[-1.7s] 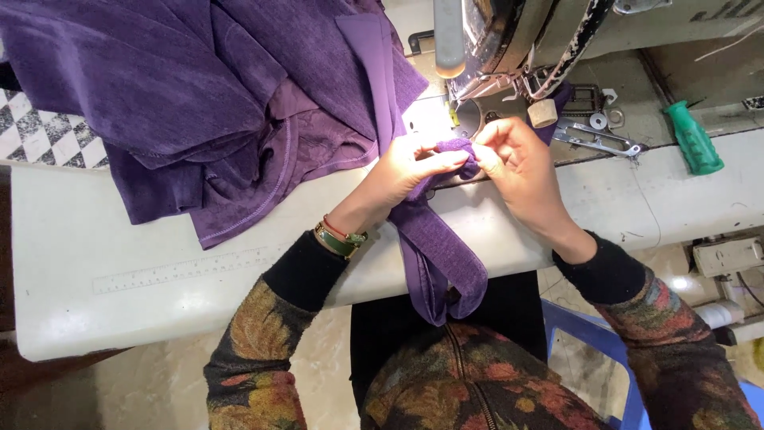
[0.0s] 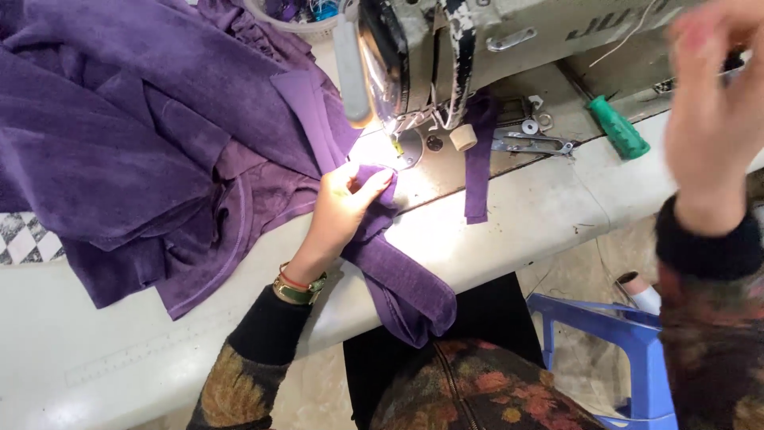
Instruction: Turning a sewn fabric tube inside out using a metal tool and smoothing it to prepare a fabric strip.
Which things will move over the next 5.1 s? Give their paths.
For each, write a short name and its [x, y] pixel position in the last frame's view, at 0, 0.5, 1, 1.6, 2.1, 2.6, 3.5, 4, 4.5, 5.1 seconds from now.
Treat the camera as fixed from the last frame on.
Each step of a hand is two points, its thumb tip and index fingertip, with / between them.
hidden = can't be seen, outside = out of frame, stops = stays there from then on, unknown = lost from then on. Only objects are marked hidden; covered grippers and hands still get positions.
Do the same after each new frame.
left hand: [389, 176]/[392, 174] [380, 163]/[386, 157] [377, 162]/[378, 166] [387, 171]/[388, 163] [395, 177]/[389, 170] [389, 178]/[385, 161] [392, 180]/[394, 173] [397, 182]/[401, 178] [395, 183]/[396, 169] [392, 180]/[393, 162]

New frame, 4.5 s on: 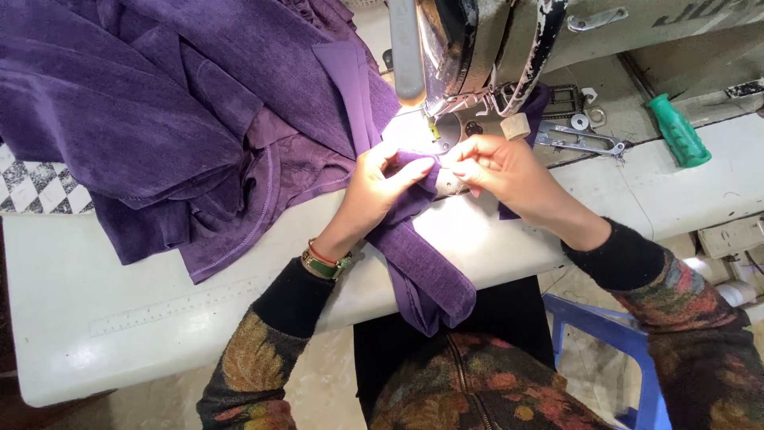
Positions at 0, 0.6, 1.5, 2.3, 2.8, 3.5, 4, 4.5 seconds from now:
left hand: [432, 168]/[435, 153] [430, 164]/[433, 145] [421, 162]/[422, 146] [439, 174]/[441, 149] [437, 173]/[431, 163] [425, 169]/[419, 162] [431, 172]/[425, 161] [438, 176]/[440, 161]
right hand: [449, 166]/[445, 170] [451, 171]/[448, 174] [460, 168]/[454, 167] [453, 175]/[447, 179] [457, 163]/[453, 166] [466, 172]/[461, 169] [452, 167]/[444, 166] [457, 170]/[450, 178]

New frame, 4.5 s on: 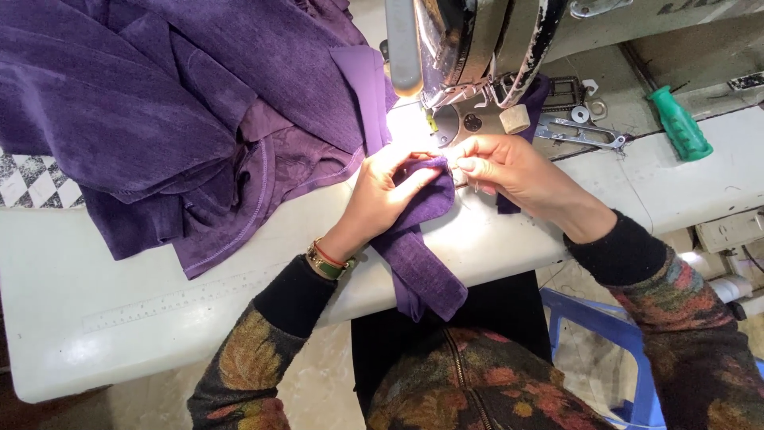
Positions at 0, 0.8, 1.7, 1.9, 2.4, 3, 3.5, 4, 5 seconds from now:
long purple fabric tube: [406, 245] [408, 244] [419, 233] [419, 233] [421, 234] [423, 235] [429, 235] [417, 235] [298, 296]
thin metal needle with thread: [448, 159] [453, 155] [442, 165] [440, 161] [437, 158] [439, 160] [446, 170] [442, 151] [452, 177]
left hand: [437, 171]/[439, 156] [439, 174]/[432, 164] [421, 162]/[424, 157] [423, 160]/[424, 155] [422, 160]/[430, 154] [427, 165]/[433, 158] [433, 175]/[437, 169] [435, 169]/[435, 152] [342, 102]/[355, 78]
right hand: [456, 165]/[449, 173] [458, 157]/[454, 156] [456, 167]/[455, 163] [452, 167]/[450, 163] [449, 161]/[447, 158] [449, 159]/[445, 159] [449, 169]/[443, 177] [450, 155]/[442, 160] [350, 160]/[363, 161]

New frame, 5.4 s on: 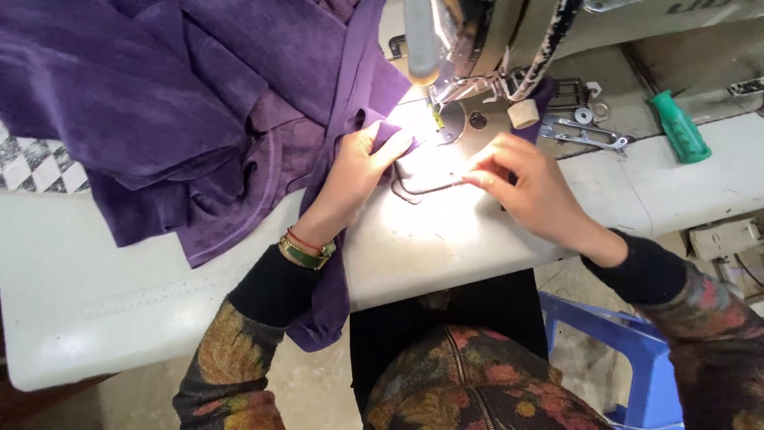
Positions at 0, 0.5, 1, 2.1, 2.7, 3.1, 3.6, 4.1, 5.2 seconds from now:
long purple fabric tube: [327, 209] [326, 192] [331, 184] [331, 188] stops
thin metal needle with thread: [461, 179] [435, 137] [436, 136] [435, 136] [435, 136] [435, 136] [436, 138] stops
left hand: [418, 133]/[417, 151] [432, 127]/[426, 140] [435, 128]/[430, 143] [426, 131]/[427, 135] [428, 132]/[428, 134] [429, 135]/[429, 144] [432, 132]/[433, 137] [440, 141]/[440, 135] [438, 143]/[444, 137]
right hand: [468, 177]/[475, 178] [447, 148]/[448, 146] [449, 149]/[448, 145] [449, 148]/[447, 144] [449, 146]/[446, 144] [443, 142]/[443, 143] [443, 145]/[441, 146] [446, 145]/[444, 148] [446, 151]/[442, 154]

